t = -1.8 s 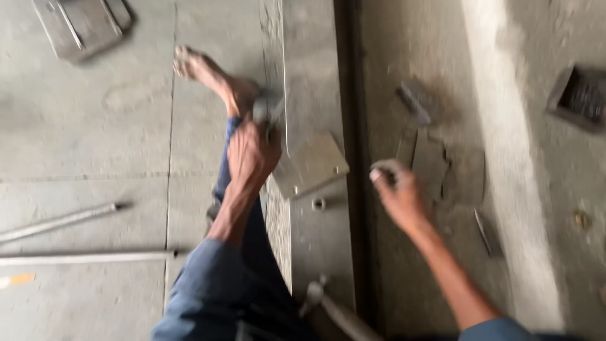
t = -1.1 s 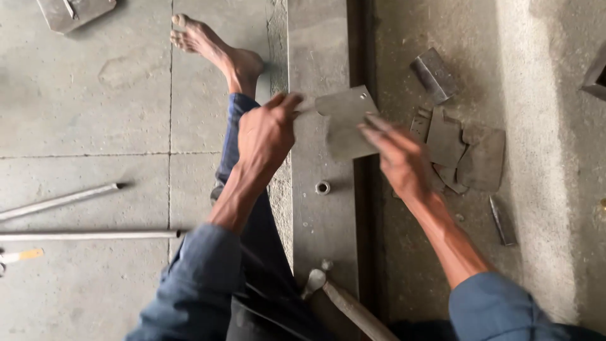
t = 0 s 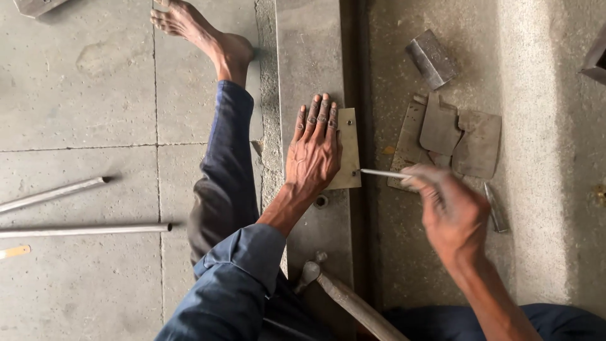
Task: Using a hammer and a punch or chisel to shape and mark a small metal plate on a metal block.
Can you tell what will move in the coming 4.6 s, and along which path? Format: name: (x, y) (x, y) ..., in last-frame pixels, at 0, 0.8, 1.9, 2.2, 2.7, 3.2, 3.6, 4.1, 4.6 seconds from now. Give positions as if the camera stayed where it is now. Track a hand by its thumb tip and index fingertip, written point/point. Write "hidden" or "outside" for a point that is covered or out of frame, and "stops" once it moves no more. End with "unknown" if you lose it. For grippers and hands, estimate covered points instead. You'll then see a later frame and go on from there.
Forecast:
small notched metal plate: (343, 149) (345, 152) (344, 132) (340, 157) (343, 164) (345, 168) (346, 169) (348, 170) (343, 160)
thin tapered metal tool: (393, 174) (375, 189) (303, 166) (403, 177) (396, 197) (394, 134) (385, 145) (390, 123) (396, 129)
left hand: (335, 135)/(330, 103) (337, 136)/(332, 103) (335, 144)/(332, 107) (333, 144)/(328, 113) (340, 148)/(334, 116) (340, 153)/(334, 122) (340, 155)/(335, 122) (340, 153)/(336, 120) (337, 151)/(331, 118)
right hand: (416, 176)/(413, 174) (395, 199)/(391, 200) (308, 174)/(300, 166) (430, 171)/(426, 169) (426, 200)/(420, 193) (415, 126)/(409, 126) (399, 142)/(397, 135) (402, 105)/(409, 112) (427, 124)/(416, 134)

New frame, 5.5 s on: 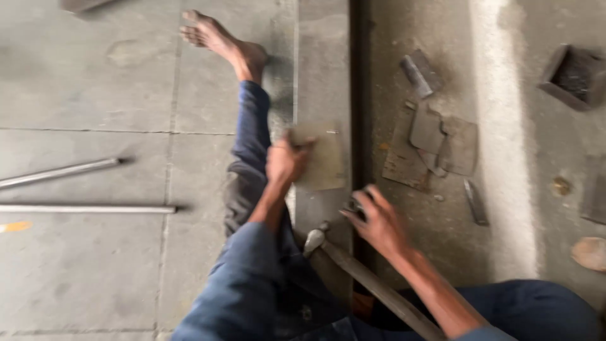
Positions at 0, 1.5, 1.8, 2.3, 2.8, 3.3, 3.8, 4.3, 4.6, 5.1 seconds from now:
small notched metal plate: (320, 156) (309, 173) (308, 172) (307, 165) (312, 145) (319, 160) (322, 154) (323, 181) (314, 164) (314, 165)
ball-peen hammer: (360, 275) (470, 246) (501, 176) (395, 223) (394, 197) (423, 219) (412, 239) (404, 206) (364, 171) (366, 159)
small metal nut: (353, 206) hidden hidden (455, 215) stops
left hand: (314, 138)/(292, 132) (304, 149)/(284, 142) (304, 152)/(285, 146) (304, 142)/(283, 138) (305, 120)/(284, 122) (305, 125)/(279, 117) (309, 145)/(307, 139) (331, 214)/(311, 155) (315, 200)/(304, 136) (315, 201)/(304, 137)
right hand: (347, 215)/(358, 194) (397, 232)/(393, 222) (430, 230)/(433, 220) (408, 265)/(421, 260) (402, 243)/(405, 240) (412, 242)/(419, 243) (422, 261)/(428, 261) (414, 248)/(426, 225) (382, 208)/(383, 177) (382, 197)/(381, 169)

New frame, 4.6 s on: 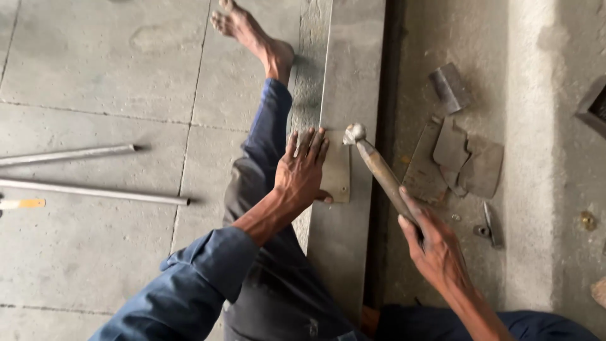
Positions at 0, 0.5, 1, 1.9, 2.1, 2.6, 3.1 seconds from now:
small notched metal plate: (333, 168) (332, 168) (341, 152) (347, 163) (336, 159) (340, 151) (334, 150)
ball-peen hammer: (386, 180) (388, 167) (393, 195) (415, 212) (450, 272) (403, 218) (387, 208)
left hand: (331, 204)/(325, 137) (330, 205)/(325, 139) (334, 191)/(334, 133) (339, 186)/(340, 124) (332, 179)/(310, 135) (336, 160)/(317, 151) (330, 163)/(311, 146)
right hand: (401, 221)/(406, 188) (402, 209)/(404, 180) (413, 245)/(416, 216) (431, 250)/(435, 218) (460, 301)/(464, 276) (418, 261)/(426, 230) (399, 249)/(404, 220)

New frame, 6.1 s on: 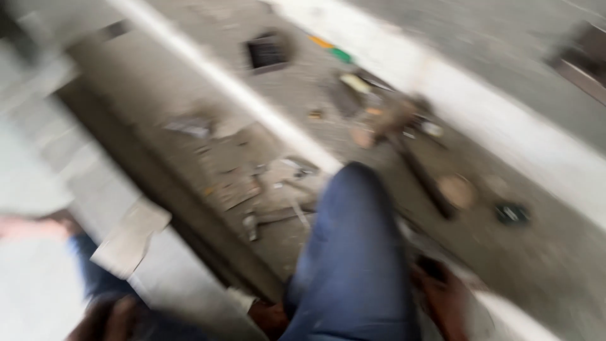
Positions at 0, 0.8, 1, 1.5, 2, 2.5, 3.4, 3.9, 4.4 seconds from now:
small notched metal plate: (132, 238) (137, 250) (133, 260) (101, 247) stops
ball-peen hammer: (276, 217) (276, 217) (276, 217) (276, 217) (276, 217) (296, 223) (314, 203) (121, 241) (208, 231)
flat steel chisel: hidden outside outside (124, 263) (142, 255) (149, 236) (148, 247) (153, 257) (171, 222)
left hand: (141, 314)/(136, 312) outside outside (125, 262)/(137, 259) (139, 249)/(154, 246) (159, 242)/(163, 245) (161, 252)/(159, 250) (164, 260)/(157, 256) (177, 231)/(174, 233)
right hand: (417, 267)/(424, 260) (177, 231)/(187, 221) (187, 238)/(192, 233) (167, 207)/(165, 194) (192, 252)/(175, 221) (321, 226)/(314, 208) (341, 202)/(330, 183) (185, 250)/(166, 228) (257, 234)/(240, 210)

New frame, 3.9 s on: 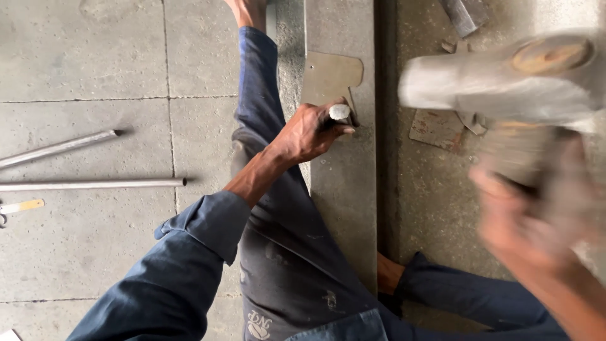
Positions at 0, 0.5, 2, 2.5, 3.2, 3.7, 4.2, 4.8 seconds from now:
ball-peen hammer: (519, 142) (490, 167) (357, 258) (391, 237) (390, 223) (408, 228) (437, 187) (355, 263)
flat steel chisel: (341, 116) (367, 87) (363, 84) (376, 88) (356, 84) (383, 90) (381, 102) (340, 154)
left hand: (353, 129)/(344, 118) (368, 103)/(357, 100) (375, 85)/(368, 79) (386, 97)/(368, 87) (368, 85)/(357, 80) (392, 109)/(379, 87) (385, 113)/(377, 98) (343, 164)/(334, 145)
right hand: (463, 172)/(481, 135) (492, 196)/(501, 158) (362, 267)/(365, 247) (392, 251)/(396, 222) (396, 241)/(399, 203) (409, 243)/(414, 209) (433, 204)/(440, 157) (386, 117)/(389, 109)

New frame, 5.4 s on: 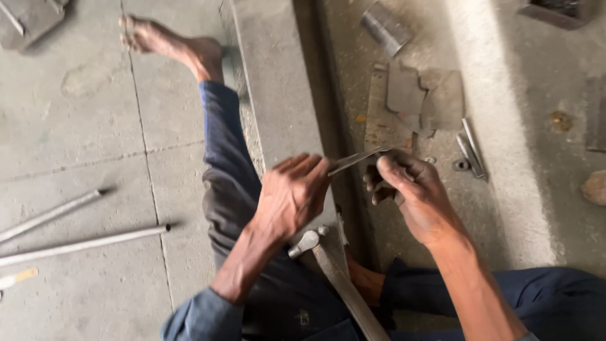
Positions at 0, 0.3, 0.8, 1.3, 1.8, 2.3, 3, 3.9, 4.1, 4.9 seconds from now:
small notched metal plate: (352, 161) (362, 183) (328, 195) (366, 251) (307, 138) (296, 136) (283, 152) (277, 158) stops
ball-peen hammer: (336, 281) (336, 281) (336, 281) (336, 281) (336, 281) (364, 120) (355, 127) (330, 119) (332, 126) (333, 126)
left hand: (327, 177)/(328, 168) (336, 190)/(325, 197) (304, 168)/(300, 177) (347, 209)/(340, 210) (302, 131)/(270, 108) (299, 178)/(284, 102) (297, 194)/(274, 120) (304, 195)/(276, 118) stops
right hand: (387, 158)/(373, 173) (381, 178)/(375, 187) (380, 206)/(378, 198) (402, 203)/(402, 195) (368, 325)/(367, 295) (375, 156)/(376, 122) (379, 162)/(375, 130) (354, 153)/(343, 121) (357, 154)/(346, 123) (358, 158)/(348, 127)

